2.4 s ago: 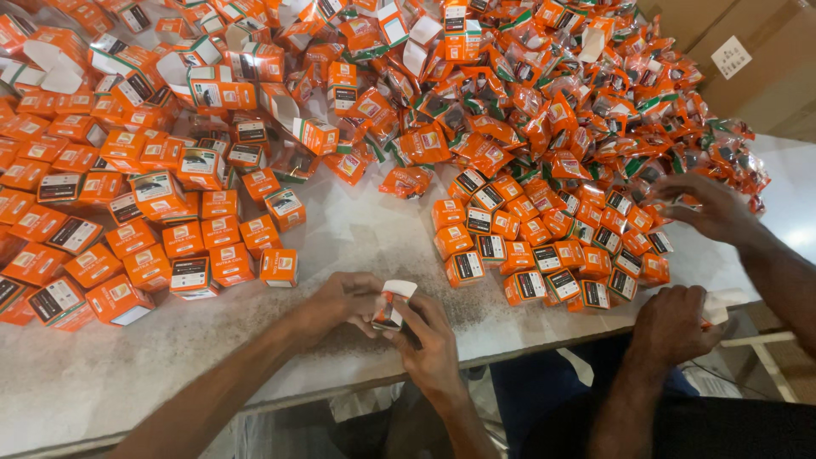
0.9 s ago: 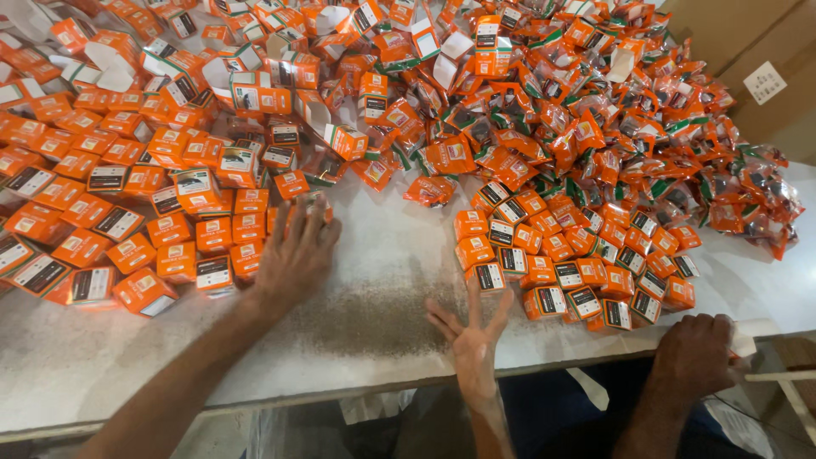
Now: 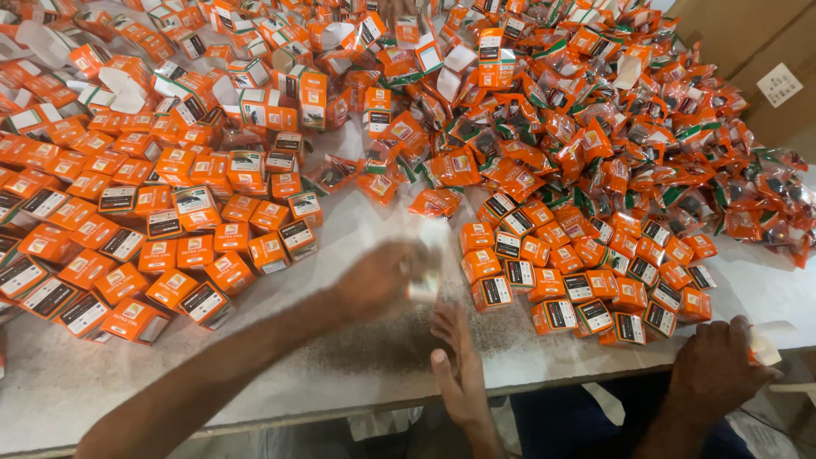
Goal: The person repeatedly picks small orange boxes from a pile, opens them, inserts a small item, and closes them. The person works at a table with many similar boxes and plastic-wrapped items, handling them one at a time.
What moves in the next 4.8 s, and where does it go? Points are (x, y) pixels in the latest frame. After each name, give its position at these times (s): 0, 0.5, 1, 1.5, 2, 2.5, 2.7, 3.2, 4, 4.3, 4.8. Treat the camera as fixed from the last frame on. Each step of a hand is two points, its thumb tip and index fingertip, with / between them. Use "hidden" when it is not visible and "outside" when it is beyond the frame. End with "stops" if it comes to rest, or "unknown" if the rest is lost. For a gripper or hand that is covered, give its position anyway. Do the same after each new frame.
small orange box: (425, 278) (419, 333) (431, 342) (423, 325) (416, 324) (413, 327) (414, 329) (414, 338) (394, 315) (287, 143) (244, 164)
small orange box: (312, 99) (312, 99) (312, 99) (312, 99) (312, 99) (312, 99) (312, 99) (312, 99) (312, 99) (312, 99) (327, 90)
orange plastic-wrapped item: (331, 173) (330, 168) (419, 337) (424, 333) (416, 330) (412, 332) hidden hidden hidden hidden hidden
left hand: (410, 287)/(423, 257) (351, 182)/(346, 159) (407, 330)/(408, 306) (416, 347)/(424, 323) (417, 324)/(409, 297) (398, 325)/(413, 321) (412, 322)/(416, 317) (405, 357)/(414, 334) (380, 330)/(398, 310) (318, 172)/(310, 149) (347, 135)/(315, 102)
right hand: (435, 352)/(455, 306) (414, 353)/(441, 316) (410, 356)/(425, 320) (413, 355)/(427, 319) (406, 354)/(431, 317) (408, 352)/(421, 320) (410, 353)/(421, 324) (406, 352)/(441, 332) (408, 351)/(447, 312) (404, 354)/(448, 313) (405, 361)/(452, 318)

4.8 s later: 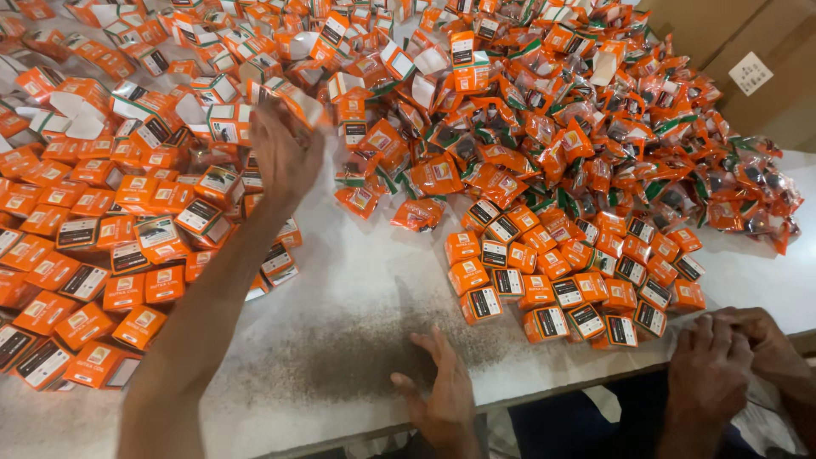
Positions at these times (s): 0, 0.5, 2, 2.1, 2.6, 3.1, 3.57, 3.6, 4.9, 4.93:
small orange box: (297, 106) (427, 332) (398, 333) (396, 337) (392, 347) (389, 345) (388, 344) (389, 343) (396, 351) (396, 350)
orange plastic-wrapped item: (357, 199) (357, 199) (390, 352) (389, 364) (394, 360) (388, 345) hidden hidden hidden hidden
left hand: (325, 145)/(290, 114) (414, 274)/(411, 231) (370, 373)/(377, 353) (369, 375)/(381, 355) (389, 366)/(392, 337) (385, 346)/(379, 323) (385, 345)/(378, 335) (381, 346)/(380, 335) (378, 373)/(389, 358) (378, 375)/(391, 359)
right hand: (399, 375)/(443, 327) (411, 364)/(448, 327) (388, 376)/(403, 341) (391, 373)/(404, 340) (387, 374)/(407, 339) (381, 375)/(407, 337) (386, 374)/(392, 337) (387, 373)/(391, 338) (390, 369)/(412, 339) (391, 369)/(412, 340)

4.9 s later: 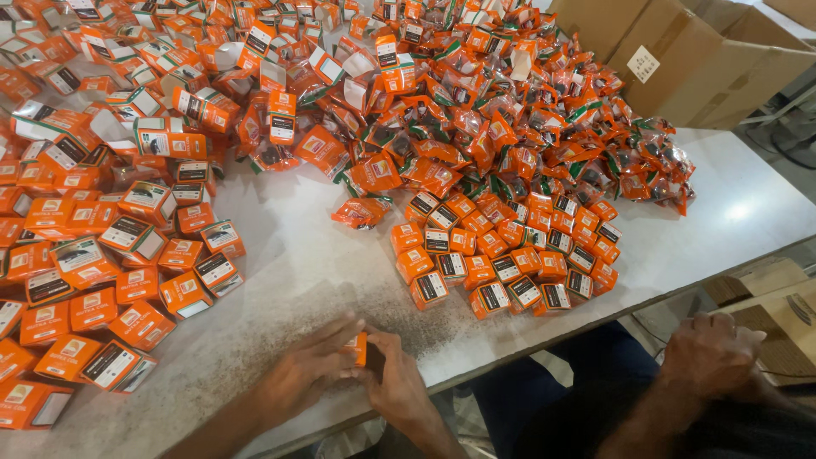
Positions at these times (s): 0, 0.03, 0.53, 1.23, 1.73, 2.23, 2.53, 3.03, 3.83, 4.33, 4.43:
small orange box: (356, 349) (356, 348) (318, 307) (175, 238) stops
small orange box: (282, 119) (282, 119) (282, 119) (276, 94) (359, 353) (352, 342) (349, 343) (359, 320) (348, 340) stops
orange plastic-wrapped item: (361, 213) (361, 213) (361, 213) (361, 213) (361, 213) (347, 220) (340, 263) (362, 343) (348, 338) (347, 341) hidden
left hand: (341, 375)/(351, 358) (342, 377)/(353, 359) (305, 341)/(319, 314) (307, 122)/(272, 78) (388, 323)/(355, 317) (381, 224)/(377, 209) (341, 269)/(345, 251) (345, 362)/(358, 338) (345, 343)/(345, 325) (337, 342)/(347, 340) (343, 336)/(349, 339)
right hand: (355, 370)/(373, 337) (355, 370)/(373, 338) (354, 372)/(386, 317) (376, 98)/(393, 42) (359, 365)/(385, 321) (355, 369)/(372, 326) (350, 369)/(368, 320) (365, 365)/(366, 322) (346, 369)/(367, 325) (355, 367)/(361, 335) (356, 367)/(362, 336)

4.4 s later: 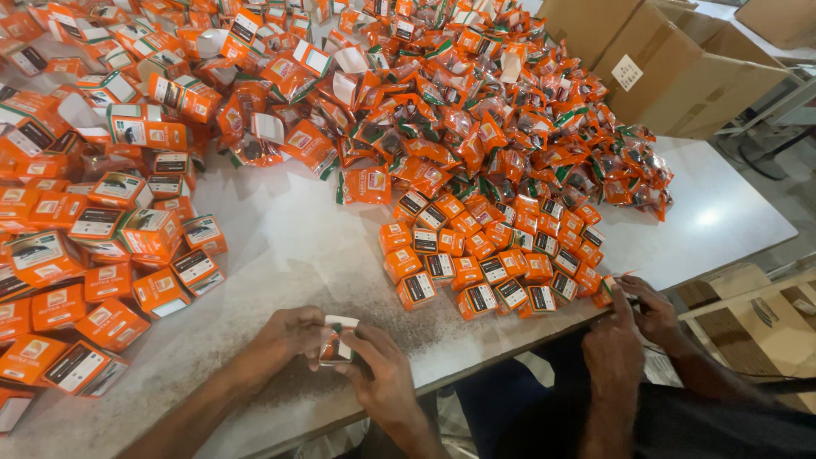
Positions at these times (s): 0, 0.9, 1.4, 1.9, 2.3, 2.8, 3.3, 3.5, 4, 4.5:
small orange box: (337, 342) (349, 346) (271, 290) (108, 276) stops
small orange box: (267, 128) (267, 128) (267, 128) (272, 128) (336, 251) (358, 338) (350, 334) (354, 331) (358, 321) (354, 321)
orange plastic-wrapped item: (365, 185) (365, 185) (365, 185) (365, 185) (365, 185) (373, 186) (318, 260) (336, 372) (354, 341) (351, 332)
left hand: (326, 336)/(332, 339) (342, 372)/(350, 354) (270, 317)/(279, 291) (272, 155)/(277, 134) (342, 257)/(333, 249) (374, 208)/(374, 169) (315, 281)/(309, 253) (327, 368)/(326, 351) (351, 363)/(351, 330) (346, 332)/(351, 322)
right hand: (340, 367)/(347, 336) (346, 363)/(375, 330) (344, 363)/(377, 312) (343, 374)/(376, 319) (342, 372)/(383, 317) (346, 362)/(375, 319) (346, 366)/(376, 317) (354, 363)/(371, 319) stops

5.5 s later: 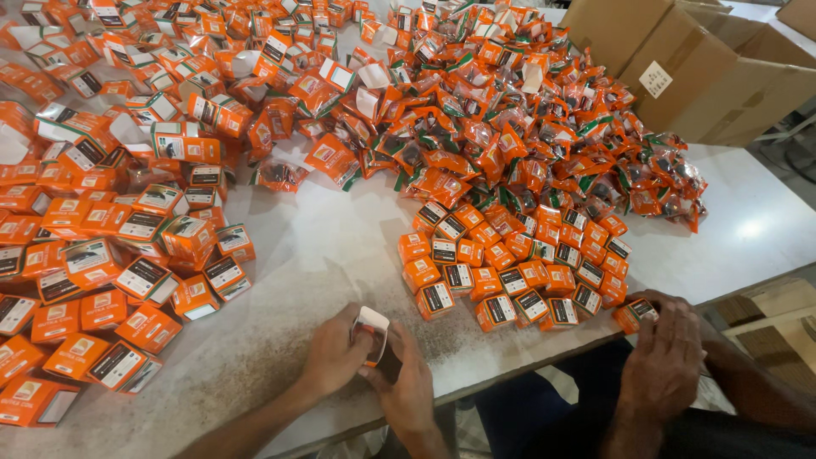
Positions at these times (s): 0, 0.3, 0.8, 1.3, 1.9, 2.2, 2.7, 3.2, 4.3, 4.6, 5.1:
small orange box: (370, 337) (366, 337) (364, 341) (373, 348) (374, 348) (374, 347) (130, 193) (104, 198) stops
small orange box: (219, 116) (219, 116) (219, 116) (219, 116) (219, 116) (219, 116) (219, 116) (222, 108) (423, 330) (404, 337) (389, 347)
left hand: (363, 336)/(360, 325) (360, 341)/(365, 328) (353, 331)/(367, 333) (365, 356)/(376, 333) (361, 366)/(372, 349) (360, 370)/(371, 356) (178, 214)/(168, 199) (248, 138)/(241, 118) (409, 357)/(435, 306) (339, 200)/(334, 169) (322, 193)/(301, 164)
right hand: (361, 369)/(390, 322) (359, 370)/(369, 330) (362, 366)/(369, 332) (363, 368)/(380, 334) (364, 364)/(396, 342) (367, 361)/(399, 333) (372, 361)/(405, 312) (375, 372)/(403, 326) (440, 341)/(432, 308) (401, 360)/(434, 308) (381, 366)/(411, 314)

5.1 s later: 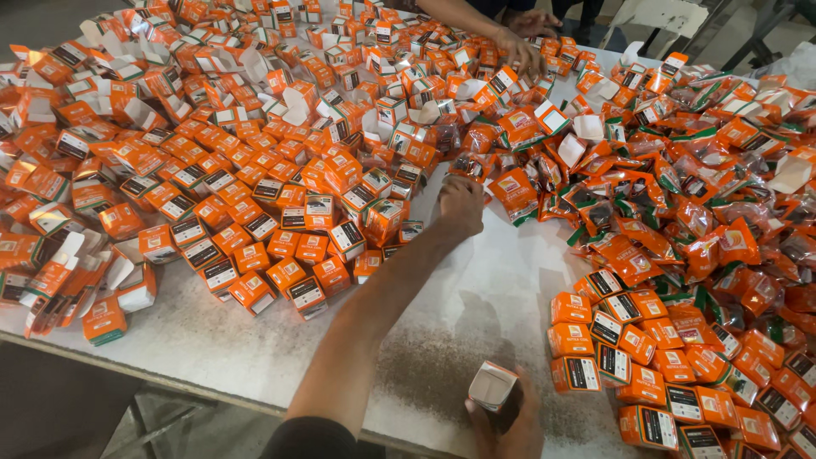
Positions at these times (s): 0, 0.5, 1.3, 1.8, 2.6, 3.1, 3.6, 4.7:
small orange box: (492, 389) (488, 383) (486, 386) (478, 384) (471, 385) (475, 391) (478, 389) (404, 199)
orange plastic-wrapped item: (460, 189) (512, 285) (491, 394) (486, 388) hidden hidden hidden hidden
left hand: (479, 215)/(471, 183) (504, 299)/(512, 270) (455, 407)/(475, 385) (475, 387)/(468, 355) (467, 379)/(469, 372) (457, 411)/(475, 388) (447, 409)/(462, 397) (411, 257)/(414, 235)
right hand: (472, 401)/(522, 368) (463, 401)/(498, 369) (460, 414)/(490, 381) (452, 408)/(484, 380) (454, 405)/(478, 384) (457, 404)/(498, 394) (458, 403)/(500, 391) (460, 402)/(507, 372)

